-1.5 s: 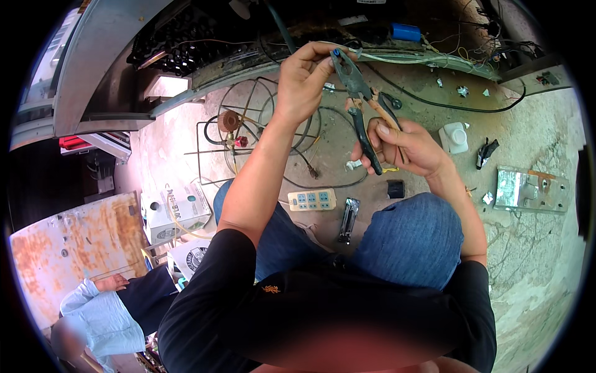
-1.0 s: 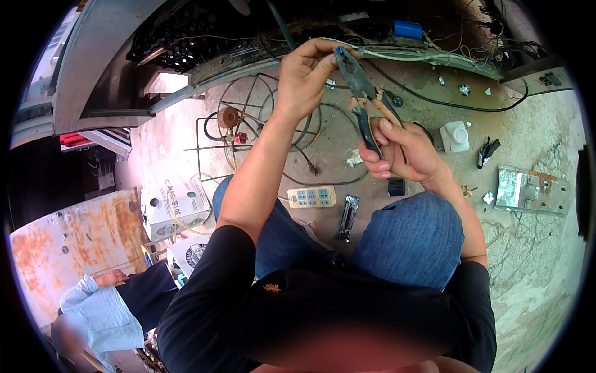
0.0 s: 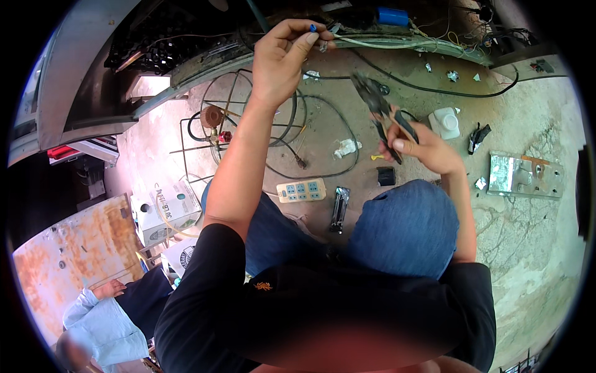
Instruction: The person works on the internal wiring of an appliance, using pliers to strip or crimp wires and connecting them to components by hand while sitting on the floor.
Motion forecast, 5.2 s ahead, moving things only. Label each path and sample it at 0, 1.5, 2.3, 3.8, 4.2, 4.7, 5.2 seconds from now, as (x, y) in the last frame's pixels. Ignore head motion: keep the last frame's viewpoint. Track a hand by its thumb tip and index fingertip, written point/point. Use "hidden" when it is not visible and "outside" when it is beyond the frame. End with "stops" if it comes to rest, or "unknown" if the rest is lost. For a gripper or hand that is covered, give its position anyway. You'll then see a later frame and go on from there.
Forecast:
pliers with black and orange handles: (380, 110) (391, 164) stops
wires with blue connectors: (314, 30) (339, 41) (342, 43) (327, 46) (329, 52) (335, 45) (337, 42)
left hand: (315, 34)/(322, 27) (332, 46)/(340, 38) (335, 49)/(340, 41) (333, 53)/(328, 42) (333, 57)/(332, 50) (328, 49)/(329, 49) (329, 36)/(329, 32)
right hand: (393, 141)/(387, 142) (349, 47)/(346, 38) (354, 43)/(347, 37) (346, 51)/(343, 42) (347, 52)/(346, 44) (348, 47)/(350, 35) (399, 184)/(400, 171)

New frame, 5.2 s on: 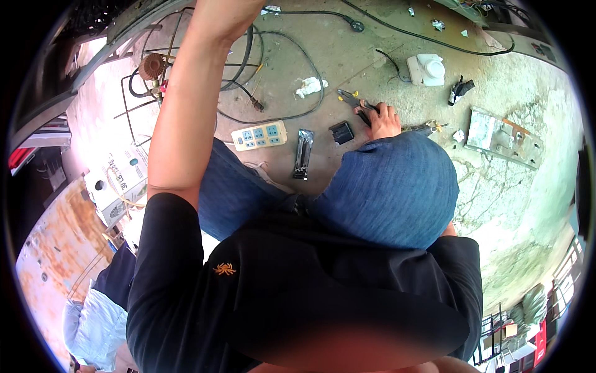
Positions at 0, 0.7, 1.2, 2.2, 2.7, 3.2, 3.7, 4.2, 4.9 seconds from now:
pliers with black and orange handles: (360, 105) (363, 18) (351, 5) (353, 9) (356, 9) (366, 105) (369, 120) stops
right hand: (369, 127)/(371, 113) (372, 67)/(353, 65) (359, 53)/(340, 53) (373, 39)/(361, 57) (376, 42)/(356, 56) (369, 104)/(372, 93) outside outside outside

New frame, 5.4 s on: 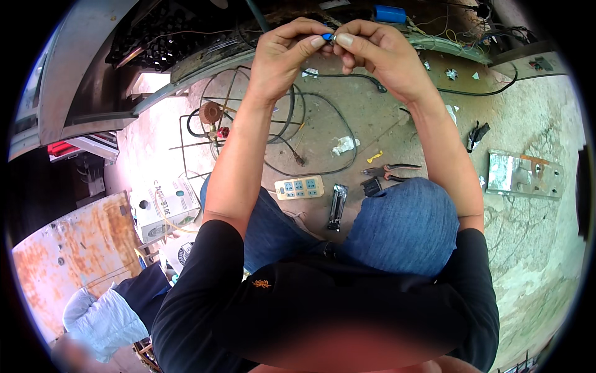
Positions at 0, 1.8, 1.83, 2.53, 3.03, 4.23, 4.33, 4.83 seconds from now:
wires with blue connectors: (330, 37) (325, 21) (325, 22) (325, 21) (331, 21) (342, 30) (345, 30) (351, 23)
left hand: (321, 38)/(329, 30) (316, 27)/(318, 16) (316, 28)/(319, 17) (318, 27)/(321, 19) (324, 25)/(328, 16) (319, 25)/(319, 14) (324, 30)/(326, 19) (335, 36)/(328, 28)
right hand: (342, 36)/(332, 42) (337, 30)/(332, 22) (336, 30)/(331, 23) (339, 31)/(335, 28) (344, 29)/(337, 25) (364, 37)/(364, 24) (366, 36)/(367, 23) (374, 21)/(373, 5)

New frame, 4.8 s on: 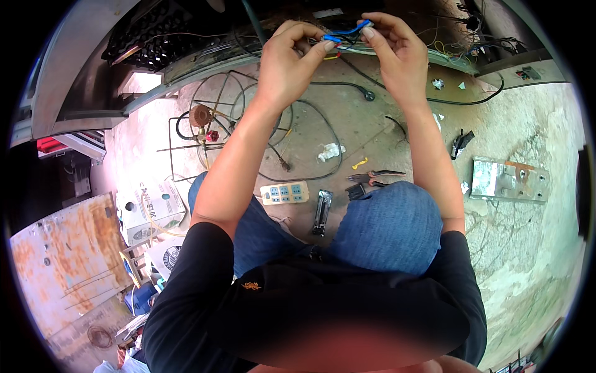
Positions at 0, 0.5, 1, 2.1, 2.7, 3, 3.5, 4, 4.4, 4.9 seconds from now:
pliers with black and orange handles: (372, 177) (372, 177) (372, 177) (373, 177) (383, 135) (363, 97) (354, 91) stops
wires with blue connectors: (343, 34) (347, 29) (340, 31) hidden (340, 35) (338, 41) (335, 44) (334, 46) stops
left hand: (326, 45)/(320, 37) (338, 42)/(342, 28) (332, 42)/(334, 29) (343, 25)/(330, 20) (330, 40)/(327, 34) (335, 46)/(330, 39) (329, 49)/(323, 44) (329, 50)/(322, 45) (328, 52)/(322, 48) (328, 55)/(324, 50)
right hand: (365, 32)/(364, 17) (351, 27)/(352, 12) (347, 41)/(354, 24) (385, 197)/(384, 184) (383, 166)/(381, 168) (388, 139)/(358, 142) (384, 125)/(347, 128) (381, 127)/(347, 128) (379, 119)/(360, 133) (376, 120)/(365, 137)

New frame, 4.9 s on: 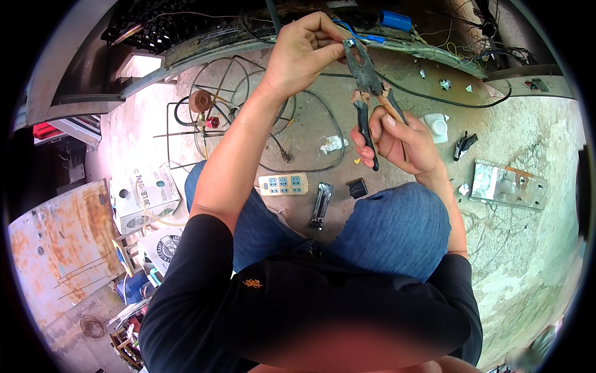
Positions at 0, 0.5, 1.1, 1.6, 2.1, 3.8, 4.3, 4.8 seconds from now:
pliers with black and orange handles: (371, 88) (372, 107) (372, 171) stops
wires with blue connectors: (350, 40) (339, 23) (324, 3) outside hidden hidden hidden hidden
left hand: (344, 45)/(341, 40) (335, 31)/(332, 23) (326, 9)/(320, 4) outside outside unknown
right hand: (391, 116)/(378, 132) (380, 143)/(367, 143) (352, 39)/(357, 21) outside outside (376, 124)/(375, 116) (420, 175)/(422, 170) (387, 228)/(391, 229)

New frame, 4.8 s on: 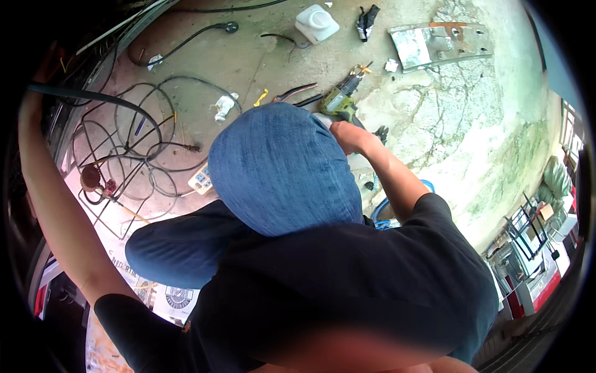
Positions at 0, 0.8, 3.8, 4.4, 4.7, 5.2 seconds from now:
wires with blue connectors: hidden hidden hidden hidden (45, 86) (58, 116)
small black plastic box: (268, 130) (268, 130) (258, 132) (271, 140) (262, 146) (262, 146)
white plastic bottle: (317, 24) (317, 24) (317, 24) (317, 24) (317, 24) (329, 8)
right hand: (331, 144)/(336, 142) (265, 95)/(267, 89) (301, 136)/(277, 124) (295, 147)/(280, 125) (311, 65)/(328, 45) (324, 20)/(344, 3)

